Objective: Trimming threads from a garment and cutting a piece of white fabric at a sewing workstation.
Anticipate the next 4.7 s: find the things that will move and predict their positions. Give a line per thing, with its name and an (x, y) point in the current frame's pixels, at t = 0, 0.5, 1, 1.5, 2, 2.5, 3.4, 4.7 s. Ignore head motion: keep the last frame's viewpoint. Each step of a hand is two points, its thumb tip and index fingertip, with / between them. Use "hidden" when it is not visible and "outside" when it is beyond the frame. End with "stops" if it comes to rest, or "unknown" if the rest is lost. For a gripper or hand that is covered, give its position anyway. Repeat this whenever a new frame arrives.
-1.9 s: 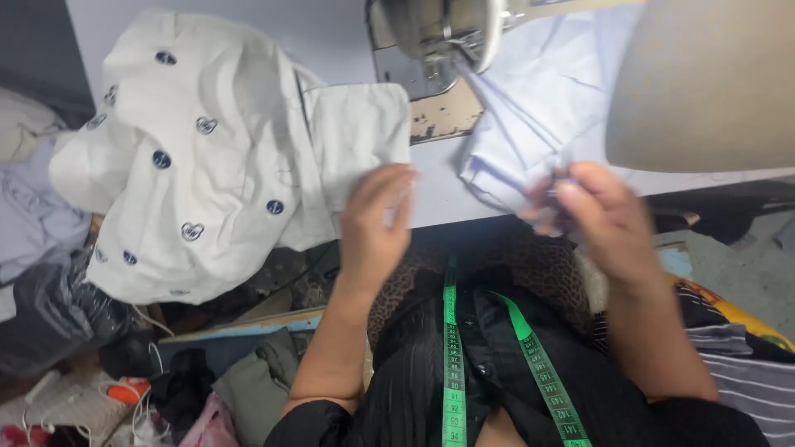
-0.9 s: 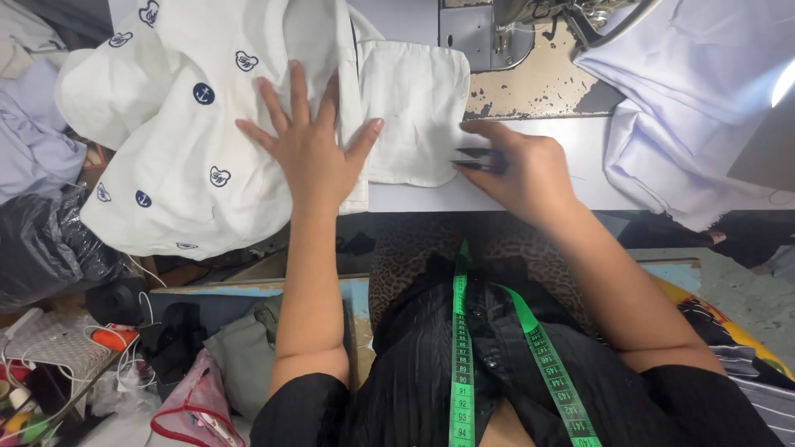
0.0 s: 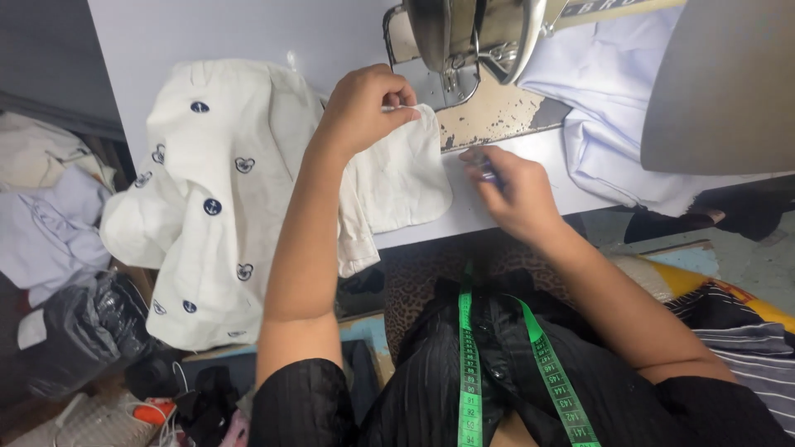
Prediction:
white shorts with navy anchor embroidery: (255, 199) (239, 198) (234, 200) (238, 201) (238, 200) (237, 202) (232, 203) (232, 198)
purple thread snips: (488, 171) (445, 136) (443, 144) (446, 147) (453, 147) (455, 150) (397, 113) (399, 117)
left hand: (416, 116)/(409, 113) (395, 92)/(397, 102) (370, 83)/(355, 107) (373, 98)/(369, 104) (367, 86)/(371, 94) (348, 79)/(365, 81) (356, 99)/(368, 76) (352, 96)/(365, 69)
right hand: (479, 178)/(467, 158) (414, 151)/(430, 159) (418, 169)/(420, 157) (416, 174)/(431, 174) (425, 172)/(436, 180) (431, 175)/(436, 177) (391, 116)/(401, 111) (390, 126)/(397, 107)

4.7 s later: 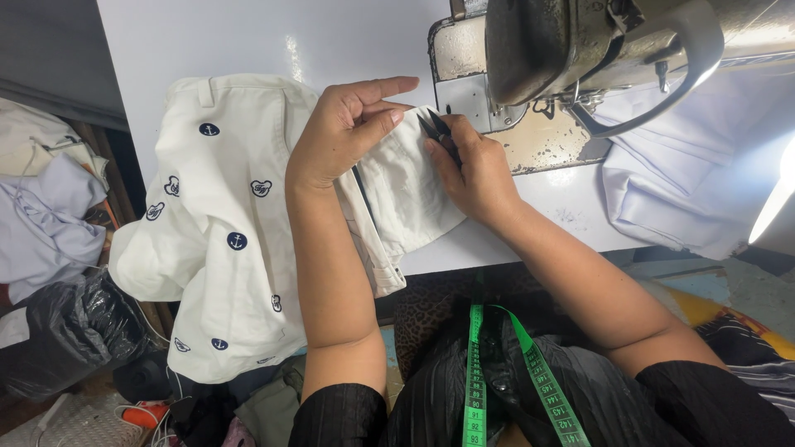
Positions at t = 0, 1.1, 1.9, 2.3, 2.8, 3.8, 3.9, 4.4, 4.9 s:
purple thread snips: (441, 134) (440, 134) (431, 134) (439, 130) (438, 138) (440, 140) (441, 138) (454, 132) (462, 158)
left hand: (399, 113)/(414, 83) (401, 114)/(419, 86) (409, 125)/(423, 90) (398, 115)/(414, 119) (405, 122)/(420, 119) (410, 127)/(410, 128) (412, 130)/(413, 131) (411, 131)/(416, 133) (413, 143)/(410, 144)
right hand: (431, 144)/(439, 123) (431, 145)/(438, 122) (431, 145)/(437, 131) (419, 136)/(434, 134) (423, 138)/(429, 135) (428, 143)/(433, 139) (422, 142)/(431, 136) (436, 138)/(433, 120) (435, 155)/(442, 152)

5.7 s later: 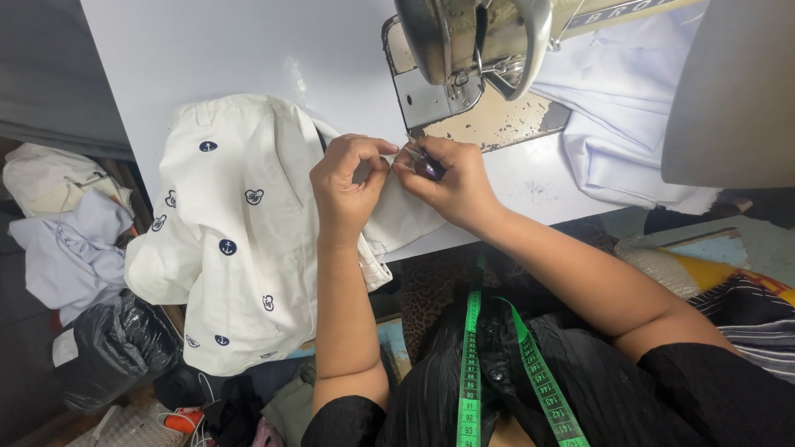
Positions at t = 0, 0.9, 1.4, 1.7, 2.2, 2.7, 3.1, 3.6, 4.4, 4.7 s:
purple thread snips: (424, 163) (394, 187) (382, 193) (374, 190) (378, 209) (433, 159) (514, 194) (524, 193) (438, 155) (446, 157)
left hand: (390, 152)/(379, 171) (366, 204)/(349, 198) (365, 210)/(338, 189) (368, 211)/(345, 199) (357, 216)/(342, 194) (400, 177)/(411, 171) (390, 143)/(400, 145) (395, 111)/(387, 126) (384, 115)/(382, 132) (383, 113)/(382, 128)
right hand: (396, 169)/(405, 165) (399, 195)/(397, 178) (384, 200)/(385, 186) (379, 196)/(378, 185) (366, 213)/(359, 201) (408, 174)/(404, 175) (500, 207)/(488, 203) (495, 204)/(490, 192) (412, 157)/(427, 146) (437, 159)/(438, 149)

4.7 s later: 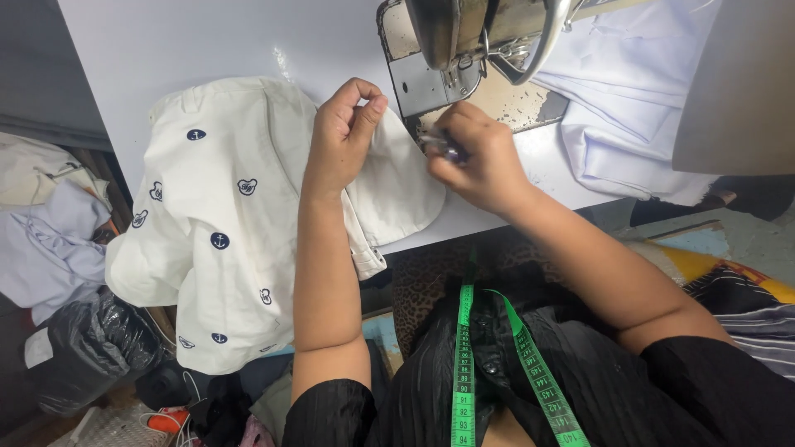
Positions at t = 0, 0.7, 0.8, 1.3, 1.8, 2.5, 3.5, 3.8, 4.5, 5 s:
white shorts with navy anchor embroidery: (251, 220) (252, 217) (254, 216) (254, 211) (254, 210) (256, 216) (256, 211) (254, 198) (256, 217) (270, 212)
purple thread snips: (445, 147) (484, 144) (467, 145) (472, 148) (476, 226) (479, 178) (462, 187) (484, 158) (491, 212) (526, 186)
left hand: (381, 99)/(379, 115) (384, 100)/(380, 117) (384, 100)/(379, 118) (377, 95)/(374, 112) (357, 82)/(360, 93) (423, 179)/(424, 168) (434, 180)/(422, 192) (429, 168)/(414, 177) (438, 166)/(432, 164) (264, 191)/(224, 181)
right hand: (435, 149)/(437, 139) (438, 149)/(440, 139) (417, 159)/(425, 144) (449, 151)/(446, 148) (446, 240)/(447, 241) (440, 182)/(442, 179) (435, 189)/(433, 179) (449, 161)/(444, 154) (463, 226)/(468, 236) (496, 196)/(496, 175)

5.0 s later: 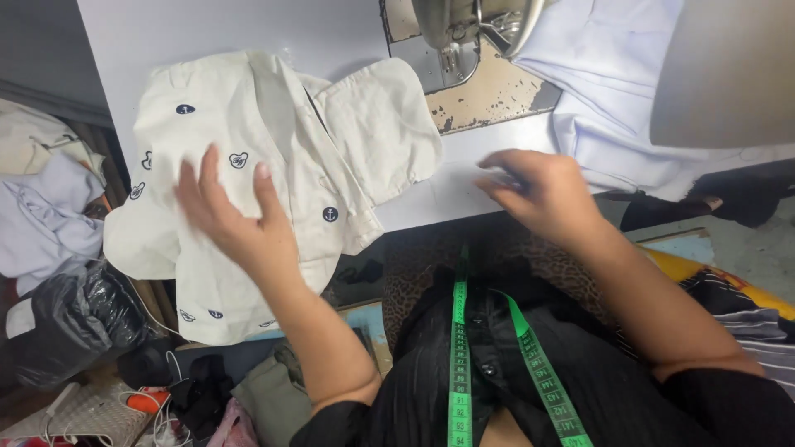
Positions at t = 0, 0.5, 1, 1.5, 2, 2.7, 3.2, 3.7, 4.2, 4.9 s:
white shorts with navy anchor embroidery: (261, 186) (237, 151) (237, 145) (238, 145) (243, 142) (248, 144) (248, 147) (248, 144) (251, 140) (248, 137)
purple thread snips: (512, 180) (442, 204) (392, 216) (447, 194) (471, 228) (446, 223) (446, 223) (444, 225) (454, 223) (414, 191)
left hand: (256, 165)/(218, 152) (291, 117)/(257, 73) (364, 212)/(364, 192) (358, 194)/(360, 193) (376, 199)/(376, 197) (384, 192)/(389, 195) (417, 189)/(413, 192) (417, 186)/(412, 192) (387, 184)/(388, 193) (359, 197)/(368, 205)
right hand: (483, 188)/(484, 167) (438, 185)/(426, 183) (386, 210)/(385, 189) (450, 192)/(445, 171) (471, 223)/(460, 197) (460, 221)/(434, 193) (458, 218)/(436, 192) (460, 219)/(437, 192) (461, 221)/(435, 190) (415, 192)/(424, 187)

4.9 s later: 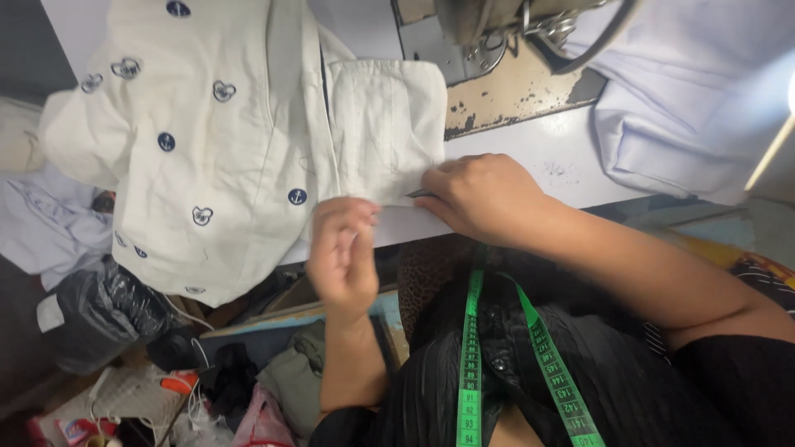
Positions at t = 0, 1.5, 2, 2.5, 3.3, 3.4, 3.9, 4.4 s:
white shorts with navy anchor embroidery: (236, 149) (226, 152) (229, 156) (240, 169) (240, 192) stops
purple thread snips: (425, 195) (519, 118) (519, 118) (519, 118) (533, 112) (546, 119) (557, 112) (557, 112)
pale lavender-white fabric piece: (677, 112) (596, 26) (643, 95) stops
large black tailor's scissors: hidden hidden hidden (780, 190) (534, 210) (538, 209) (536, 186) (515, 144)
left hand: (365, 221)/(374, 227) (395, 129)/(396, 135) (420, 147)/(408, 145) (434, 144)/(424, 148) (419, 145)/(409, 109) (435, 155)/(427, 120) (450, 189)/(443, 171) (427, 185)/(427, 178)
right hand: (427, 199)/(436, 190) (559, 85)/(548, 60) unknown

